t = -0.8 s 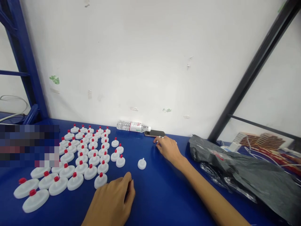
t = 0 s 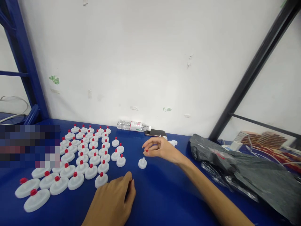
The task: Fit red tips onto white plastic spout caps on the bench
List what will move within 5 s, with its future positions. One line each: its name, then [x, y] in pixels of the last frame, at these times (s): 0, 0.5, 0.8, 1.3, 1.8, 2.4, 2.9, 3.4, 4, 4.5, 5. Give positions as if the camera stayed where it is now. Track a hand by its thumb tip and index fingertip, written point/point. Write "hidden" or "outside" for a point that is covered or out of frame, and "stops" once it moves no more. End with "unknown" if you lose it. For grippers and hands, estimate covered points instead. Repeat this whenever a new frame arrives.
white spout cap: [142, 163] [142, 163] [143, 165] [141, 165] [135, 158] [127, 156] stops
white spout cap: hidden [159, 139] [159, 139] [159, 139] [159, 139] [161, 139] [157, 145] [144, 165] stops
small red tip: [147, 151] [144, 155] [144, 156] [142, 159] [137, 152] [128, 150] stops
small red tip: hidden hidden hidden hidden hidden hidden hidden [157, 141] [154, 145] [145, 153] [145, 171]
right hand: [145, 156]/[144, 149] [143, 162]/[141, 155] [143, 163]/[142, 156] [140, 164]/[140, 160] [136, 162]/[136, 148] [157, 139]/[153, 136] [159, 141]/[157, 142] [160, 140]/[157, 138] [155, 147]/[150, 145] [145, 157]/[144, 156] [144, 161]/[142, 157]

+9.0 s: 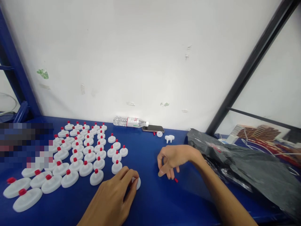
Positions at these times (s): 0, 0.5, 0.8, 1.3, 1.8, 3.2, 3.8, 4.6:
white spout cap: [137, 183] [133, 178] [133, 178] [133, 178] [134, 180] [111, 139] stops
white spout cap: [167, 137] [167, 137] [167, 137] [167, 137] [167, 137] hidden [158, 141] [133, 177]
white spout cap: [172, 137] [172, 137] [172, 137] [172, 137] [172, 137] hidden [163, 143] hidden
small red tip: [176, 180] [176, 176] [171, 176] [136, 168] [133, 173] [111, 134] stops
left hand: [133, 178]/[138, 184] [135, 180]/[136, 170] [133, 179]/[136, 174] [132, 180]/[135, 176] [132, 180]/[132, 163] [126, 178]/[135, 162] [128, 177]/[135, 165] [131, 179]/[138, 168]
right hand: [156, 179]/[165, 174] [180, 182]/[179, 179] [175, 177]/[174, 180] [137, 170]/[131, 165] [133, 177]/[130, 176] [139, 124]/[141, 124] [159, 141]/[160, 143] [141, 153]/[139, 155]

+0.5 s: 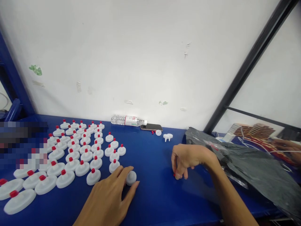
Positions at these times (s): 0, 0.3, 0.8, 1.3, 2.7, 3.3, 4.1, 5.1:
white spout cap: [131, 178] [131, 177] [131, 178] [132, 179] [108, 138] stops
white spout cap: [166, 136] [166, 136] [166, 136] [166, 136] hidden [157, 140] [132, 176] [130, 178]
white spout cap: [170, 136] [170, 136] [170, 136] [170, 136] hidden [162, 142] hidden [150, 145]
small red tip: [174, 175] [170, 175] [134, 168] [131, 172] [109, 133] stops
left hand: [133, 179]/[134, 169] [131, 179]/[134, 173] [130, 179]/[133, 175] [130, 180]/[130, 162] [124, 177]/[134, 161] [126, 177]/[133, 164] [129, 178]/[136, 167] [129, 176]/[135, 171]
right hand: [178, 181]/[178, 178] [173, 176]/[172, 179] [135, 169]/[129, 165] [131, 177]/[128, 175] [137, 123]/[139, 123] [157, 139]/[158, 141] [139, 152]/[137, 154] [153, 134]/[152, 134]

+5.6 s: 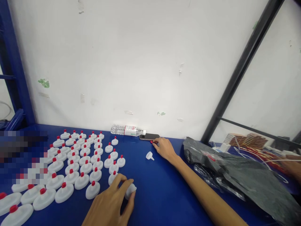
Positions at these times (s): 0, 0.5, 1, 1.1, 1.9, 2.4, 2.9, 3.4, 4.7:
white spout cap: [131, 190] [131, 190] [131, 189] [131, 186] [131, 186] [138, 158] [118, 148] stops
white spout cap: [162, 146] [162, 146] [162, 146] [162, 146] [162, 146] [162, 146] [162, 146] [162, 146] [138, 184]
small red tip: [154, 142] [152, 143] [153, 135] [148, 137] [130, 179] [138, 151] [119, 142] stops
left hand: [130, 188]/[135, 182] [130, 188]/[134, 183] [130, 190]/[134, 183] [130, 189]/[133, 178] [127, 188]/[127, 170] [130, 188]/[129, 169] [127, 188]/[131, 169] [127, 188]/[130, 169] [130, 191]/[139, 181]
right hand: [154, 144]/[153, 143] [152, 143]/[151, 144] [154, 137]/[152, 135] [150, 138]/[146, 137] [129, 188]/[128, 181] [135, 154]/[135, 151] [113, 146]/[116, 145] [125, 139]/[126, 135] [149, 139]/[147, 142]

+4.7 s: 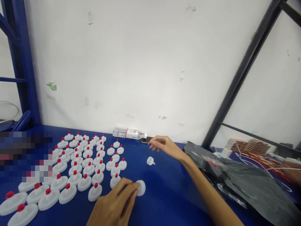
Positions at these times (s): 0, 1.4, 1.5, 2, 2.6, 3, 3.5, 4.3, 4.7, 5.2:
white spout cap: [140, 188] [133, 189] [134, 189] [133, 190] [134, 188] [136, 155] [123, 154] stops
white spout cap: [150, 161] [150, 161] [150, 161] [150, 161] [150, 161] hidden hidden [139, 196] [140, 193] [138, 192]
small red tip: hidden [157, 137] [145, 144] [133, 182] [133, 180] [136, 149] [124, 149] stops
left hand: [132, 194]/[140, 185] [132, 192]/[136, 181] [134, 192]/[136, 181] [133, 191]/[135, 186] [131, 188]/[127, 164] [129, 190]/[132, 166] [129, 193]/[136, 172] [129, 193]/[145, 180] stops
right hand: [151, 142]/[149, 146] [157, 137]/[154, 134] [149, 145]/[145, 146] [133, 189]/[131, 184] [130, 189]/[131, 184] [133, 153]/[134, 153] [122, 153]/[124, 151] [145, 211]/[127, 180] [147, 169]/[145, 161] [154, 145]/[153, 146]

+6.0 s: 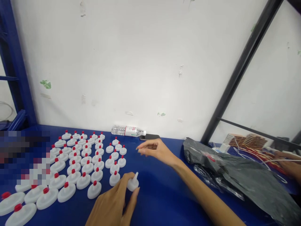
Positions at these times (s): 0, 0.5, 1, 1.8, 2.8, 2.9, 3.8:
white spout cap: [133, 184] [131, 182] [131, 183] [136, 151] [126, 148] stops
small red tip: [139, 151] [135, 170] [133, 172] [137, 145] [126, 143] stops
left hand: [134, 187]/[135, 177] [132, 185]/[129, 172] [133, 184]/[131, 174] [133, 192]/[139, 172] [132, 192]/[141, 184] unknown
right hand: [139, 152]/[136, 150] [136, 178]/[134, 170] [132, 181]/[133, 172] [132, 148]/[136, 149] [137, 141]/[136, 142] [145, 141]/[144, 144] [142, 152]/[140, 153]

